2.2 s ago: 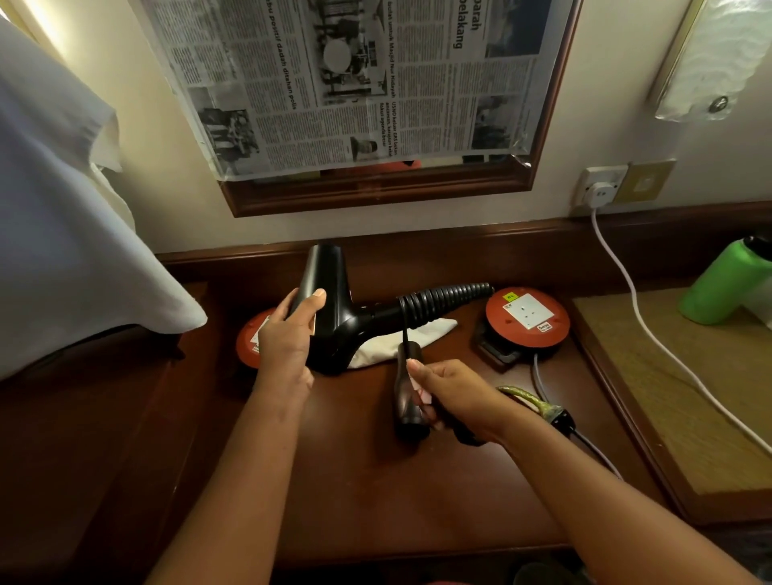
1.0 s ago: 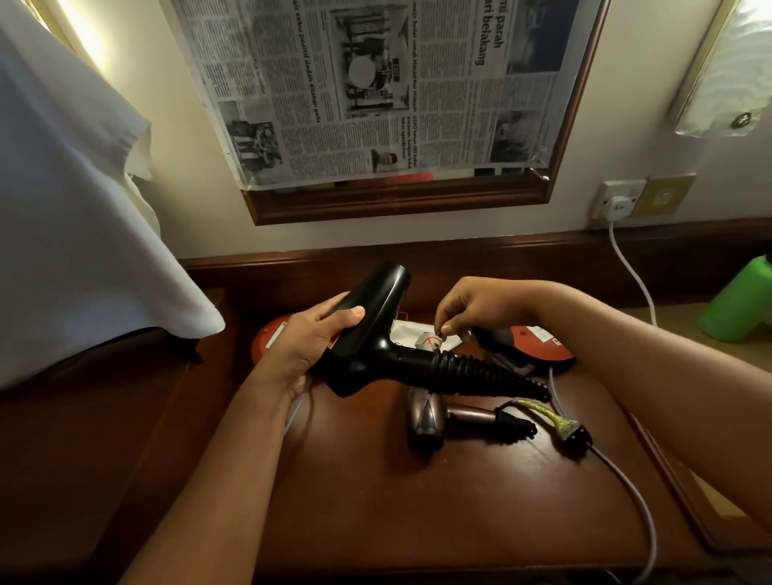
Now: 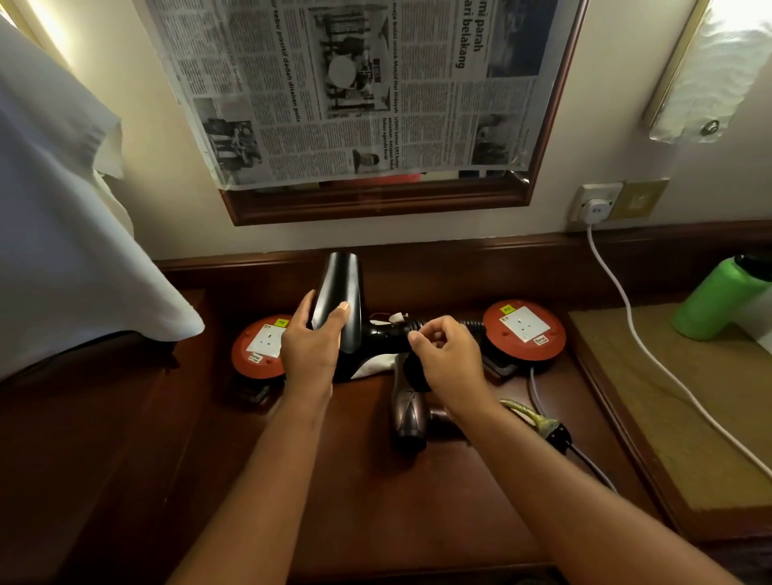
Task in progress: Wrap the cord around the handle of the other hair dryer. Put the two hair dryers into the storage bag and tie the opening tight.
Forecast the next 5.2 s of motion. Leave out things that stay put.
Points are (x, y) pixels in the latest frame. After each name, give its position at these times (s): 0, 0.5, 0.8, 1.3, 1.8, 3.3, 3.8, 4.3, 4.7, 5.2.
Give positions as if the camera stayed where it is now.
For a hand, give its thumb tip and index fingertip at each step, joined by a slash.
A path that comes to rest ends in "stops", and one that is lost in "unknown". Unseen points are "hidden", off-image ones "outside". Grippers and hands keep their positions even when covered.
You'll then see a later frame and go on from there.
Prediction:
black hair dryer with cord: (365, 337) (356, 351) (347, 373) (326, 435) (323, 473) (336, 477) stops
white drawstring storage bag: (380, 361) (380, 361) (380, 361) (380, 361) (380, 361) (380, 361) (380, 361) (287, 255) (305, 266) (316, 297)
left hand: (347, 303)/(311, 289) (332, 318)/(310, 311) (325, 341)/(310, 334) (302, 403)/(290, 388) (304, 440)/(297, 423) (323, 448)/(314, 424) (308, 406)/(311, 394) (316, 352)/(307, 354) (322, 347)/(321, 348) (318, 404)/(318, 406)
right hand: (411, 334)/(418, 338) (400, 358)/(402, 335) (389, 382)/(397, 347) (357, 444)/(370, 416) (345, 487)/(368, 460) (368, 468)/(379, 453) (349, 401)/(353, 393) (349, 328)/(354, 324) (353, 327)/(362, 328) (392, 387)/(385, 384)

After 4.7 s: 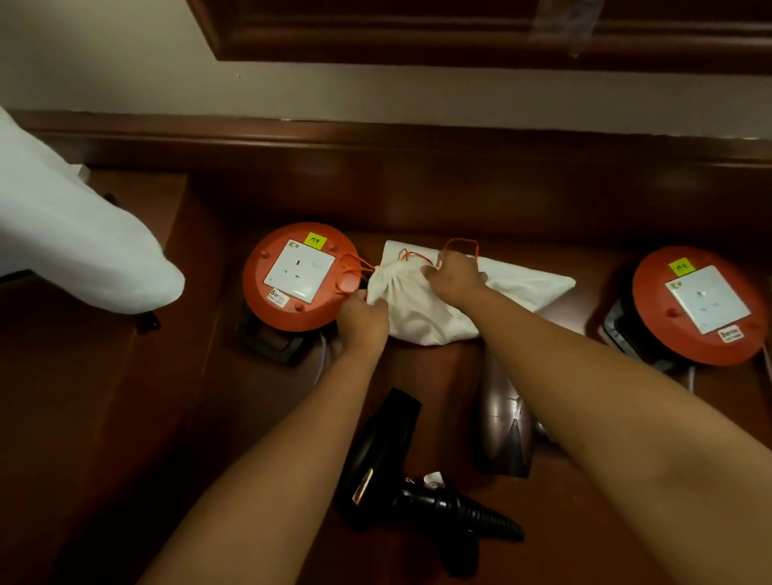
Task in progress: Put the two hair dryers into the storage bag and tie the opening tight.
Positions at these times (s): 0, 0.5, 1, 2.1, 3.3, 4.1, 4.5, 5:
white drawstring storage bag: (437, 302) (450, 309) (450, 308) (476, 321) (556, 335) (500, 332) (491, 345) (510, 327)
left hand: (379, 297)/(376, 293) (374, 398)/(374, 399) (402, 418)/(401, 385) (505, 344)/(507, 329) (712, 309)/(665, 344) (570, 303)/(566, 323) (496, 339)/(504, 354) (533, 313)/(513, 258)
right hand: (426, 264)/(437, 262) (490, 392)/(478, 382) (416, 412)/(422, 390) (527, 352)/(524, 338) outside (623, 338)/(630, 329) (669, 343)/(639, 322) outside

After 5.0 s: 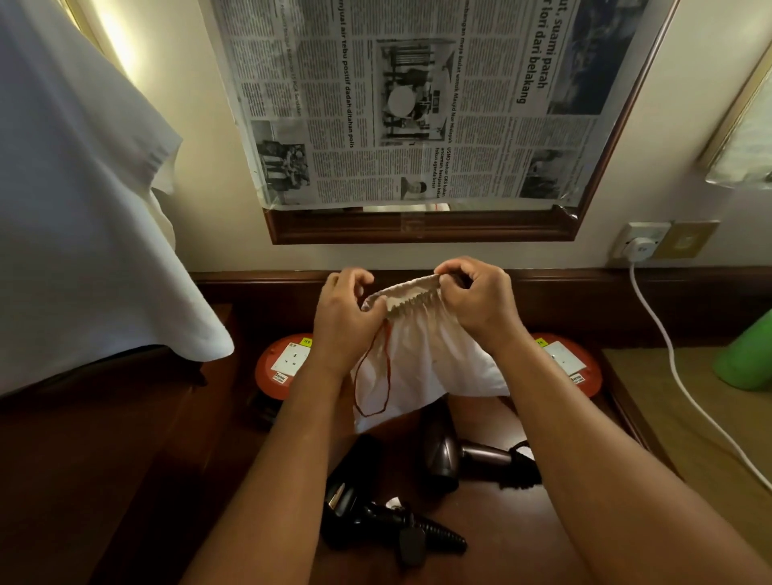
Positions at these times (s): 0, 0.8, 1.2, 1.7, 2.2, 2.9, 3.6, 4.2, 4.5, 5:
white drawstring storage bag: (416, 356) (410, 352) (422, 356) (427, 353) (422, 361) (376, 375) (405, 398) (411, 398) (414, 376) (442, 354)
left hand: (383, 295)/(375, 280) (372, 278)/(379, 286) (392, 273)/(386, 286) (382, 301)/(385, 316) (392, 292)/(406, 292) (318, 277)/(327, 275) (349, 317)/(356, 318) (367, 330)/(376, 328) (323, 311)/(330, 312) (365, 308)/(369, 280)
right hand: (445, 274)/(435, 272) (463, 276)/(460, 291) (466, 270)/(469, 282) (500, 266)/(507, 293) (490, 271)/(483, 256) (420, 335)/(414, 341) (432, 340)/(429, 345) (436, 342)/(435, 342) (480, 312)/(484, 315) (481, 273)/(482, 274)

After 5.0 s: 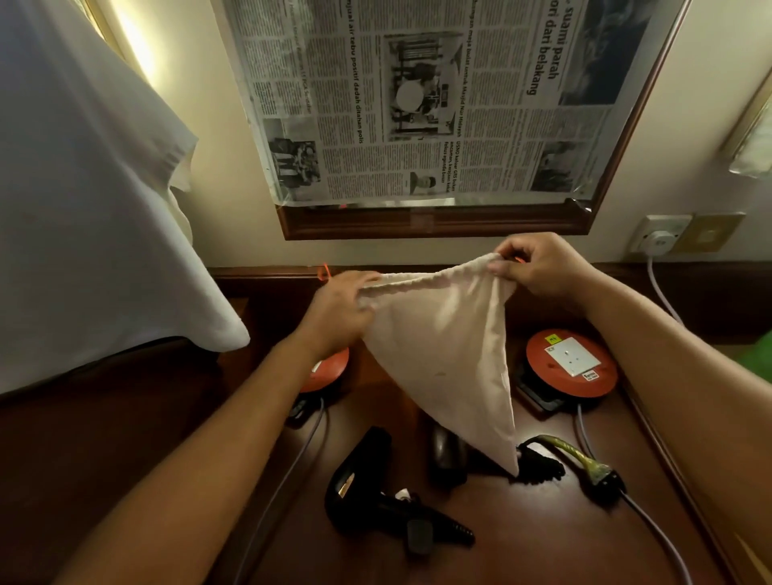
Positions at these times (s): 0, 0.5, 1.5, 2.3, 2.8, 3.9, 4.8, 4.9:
white drawstring storage bag: (449, 347) (444, 371) (415, 366) (441, 359) (424, 348) (437, 310) (424, 386) (424, 386)
left hand: (373, 302)/(377, 274) (466, 293)/(470, 295) (396, 298)/(386, 314) (357, 311)/(347, 324) (325, 298)/(329, 301) (342, 263)/(351, 251) (347, 444)/(359, 432) (347, 448)/(358, 435)
right hand: (488, 266)/(489, 268) (477, 273)/(476, 289) (466, 286)/(468, 290) (511, 292)/(528, 310) (525, 304)/(513, 307) (531, 256)/(525, 246) (511, 441)/(503, 432) (510, 445)/(503, 436)

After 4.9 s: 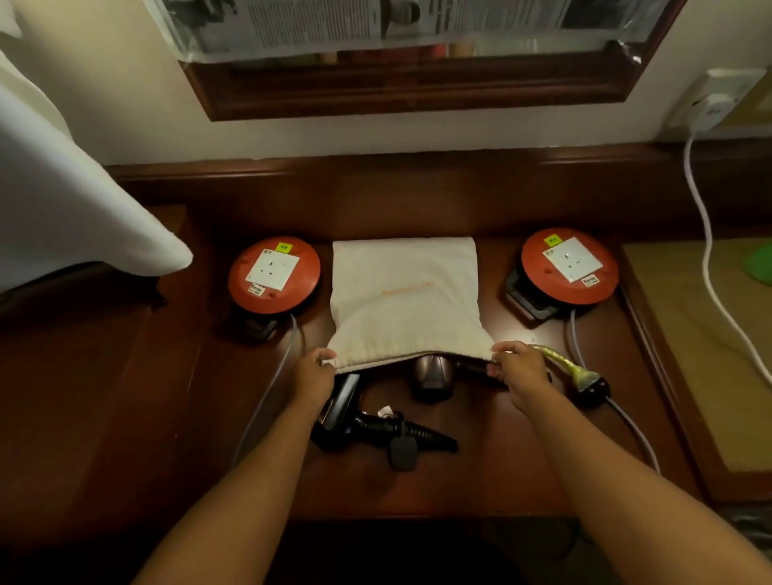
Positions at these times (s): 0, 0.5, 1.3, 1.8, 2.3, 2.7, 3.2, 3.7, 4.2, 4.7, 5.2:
bronze hair dryer with cord: (435, 368) (435, 368) (437, 368) (433, 367) (434, 368) (435, 368) (470, 384) (509, 381) (549, 338) (488, 331) (437, 378)
left hand: (324, 372)/(335, 358) (356, 375)/(360, 362) (429, 370)/(400, 362) (454, 366)/(402, 358) (452, 372)/(401, 363) (449, 374)/(401, 365) (465, 391)/(424, 379) (501, 391)/(473, 381) (536, 343)/(499, 323) (425, 345)/(421, 335) (365, 359)/(364, 357)
right hand: (499, 360)/(492, 352) (515, 372)/(519, 358) (516, 388)/(514, 338) (512, 387)/(507, 348) (519, 371)/(514, 344) (506, 372)/(510, 359) (532, 414)/(531, 396) (578, 419)/(572, 396) (623, 384)/(614, 352) (559, 375)/(559, 350) (513, 411)/(506, 388)

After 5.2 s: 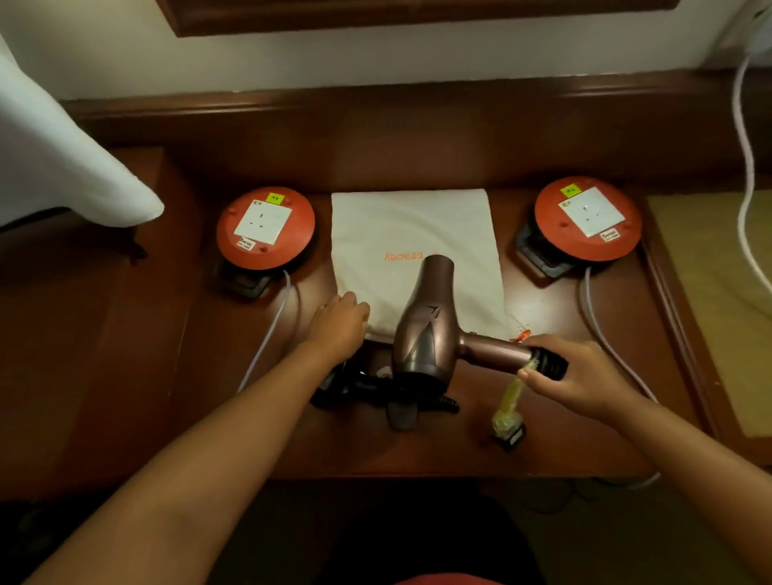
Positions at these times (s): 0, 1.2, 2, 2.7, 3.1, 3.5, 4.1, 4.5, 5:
bronze hair dryer with cord: (439, 337) (417, 313) (454, 285) (462, 268) (450, 268) (446, 279) (459, 300) (469, 302) hidden
white drawstring storage bag: (410, 257) (419, 254) (428, 252) (437, 247) (427, 253) (428, 263) stops
left hand: (363, 317)/(362, 315) (375, 274)/(375, 282) (362, 309)/(360, 313) (367, 310)/(357, 294) (340, 342)/(335, 344) (360, 348)/(351, 322) (443, 371)/(432, 346) (421, 349)/(419, 324) (340, 326)/(344, 304)
right hand: (521, 372)/(514, 348) (483, 346)/(486, 339) (468, 290)/(494, 300) (477, 272)/(496, 292) (456, 273)/(476, 285) (450, 285)/(477, 293) (471, 334)/(471, 311) (479, 319)/(484, 315) (464, 306)/(472, 272)

